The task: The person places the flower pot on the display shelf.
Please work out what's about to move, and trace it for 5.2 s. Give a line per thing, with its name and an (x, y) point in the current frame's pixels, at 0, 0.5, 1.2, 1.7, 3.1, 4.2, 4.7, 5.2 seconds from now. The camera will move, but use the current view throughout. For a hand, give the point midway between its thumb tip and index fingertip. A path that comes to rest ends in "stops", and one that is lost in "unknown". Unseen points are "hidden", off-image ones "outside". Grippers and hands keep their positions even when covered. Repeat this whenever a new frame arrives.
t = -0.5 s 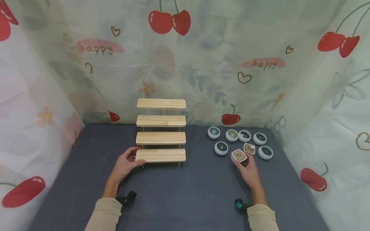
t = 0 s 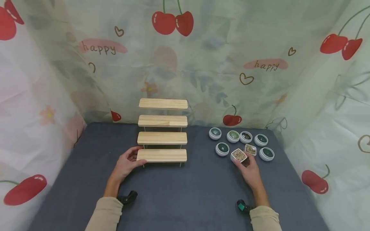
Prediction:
square white pot with pebbles: (239, 157) (229, 147) (202, 140) (190, 142) (153, 149) (149, 151) stops
right hand: (236, 153) (227, 145) (203, 140) (191, 141) (156, 147) (153, 149) (165, 145) (187, 141)

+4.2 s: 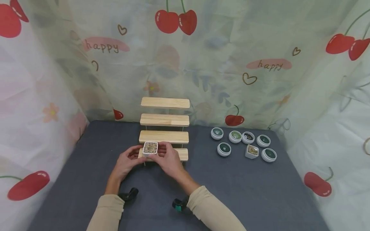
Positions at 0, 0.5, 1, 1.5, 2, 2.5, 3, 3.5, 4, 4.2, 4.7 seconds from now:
round pot with dark green succulent: (224, 150) (224, 150) (224, 150) (224, 150) (224, 150) (224, 149) (224, 149) (222, 147) (213, 141) (205, 140) (186, 143)
right hand: (155, 148) (166, 145) (188, 140) (215, 137) (220, 142) (221, 144) (220, 145) (217, 143) (210, 139) (203, 138) (186, 142)

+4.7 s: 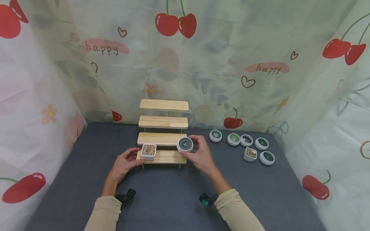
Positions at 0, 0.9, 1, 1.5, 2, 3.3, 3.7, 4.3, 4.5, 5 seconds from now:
round pot with dark green succulent: (185, 145) (172, 153) (171, 153) (171, 153) (171, 153) stops
right hand: (184, 144) (171, 152) (171, 152) (171, 152) (172, 152) (211, 132) stops

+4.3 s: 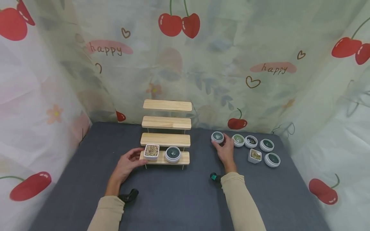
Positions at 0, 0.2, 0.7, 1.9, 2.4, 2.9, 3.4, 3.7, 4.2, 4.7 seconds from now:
round pot with blue-green succulent: (217, 137) (217, 137) (218, 135) (184, 124) (161, 132) (153, 134) stops
right hand: (217, 136) (217, 136) (216, 134) (186, 123) (163, 131) (155, 134) (156, 134) (156, 134) (158, 134) (173, 131)

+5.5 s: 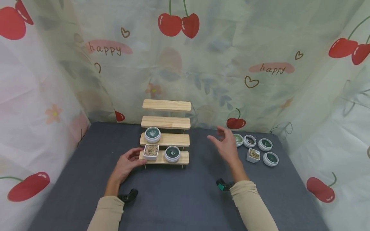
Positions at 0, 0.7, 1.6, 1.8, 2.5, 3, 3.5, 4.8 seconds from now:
round pot with light green succulent: (238, 140) (238, 140) (234, 140) (234, 140) (234, 140) (228, 131) (217, 123) (177, 132)
right hand: (212, 131) (226, 136) (231, 138) (232, 139) (233, 138) (227, 130) (217, 123) (178, 132)

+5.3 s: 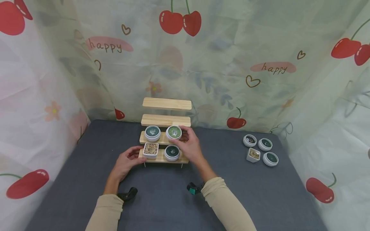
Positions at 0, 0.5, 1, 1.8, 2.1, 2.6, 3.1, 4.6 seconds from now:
right hand: (175, 132) (174, 133) (174, 133) (180, 133) (189, 131) (212, 133) (241, 139) (250, 151)

